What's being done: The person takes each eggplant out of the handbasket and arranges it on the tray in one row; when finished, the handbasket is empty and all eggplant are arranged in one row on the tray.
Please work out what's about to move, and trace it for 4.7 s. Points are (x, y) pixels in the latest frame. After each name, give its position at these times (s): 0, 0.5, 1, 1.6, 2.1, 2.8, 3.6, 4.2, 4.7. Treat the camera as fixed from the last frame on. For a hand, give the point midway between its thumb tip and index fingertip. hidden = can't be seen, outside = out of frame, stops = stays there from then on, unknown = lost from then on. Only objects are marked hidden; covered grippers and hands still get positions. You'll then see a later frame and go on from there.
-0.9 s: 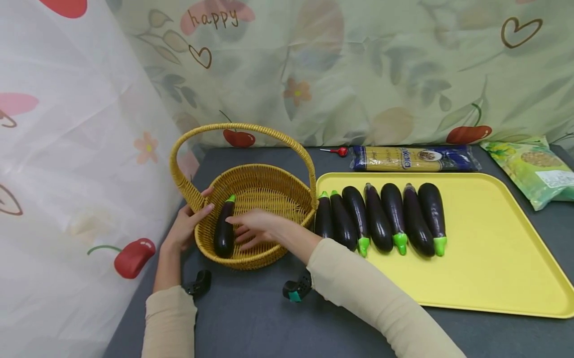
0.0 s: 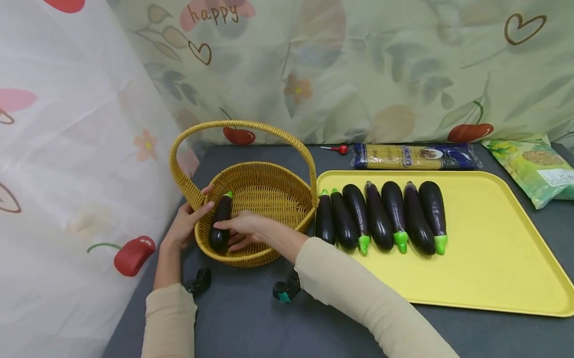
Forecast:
dark purple eggplant with green stem: (222, 223) (234, 211) (245, 200) (257, 204) (277, 221) (343, 244) (419, 210) (461, 206) (457, 216)
right hand: (222, 224) (233, 213) (250, 202) (264, 207) (286, 224) (352, 243) (423, 212) (465, 209) (461, 215)

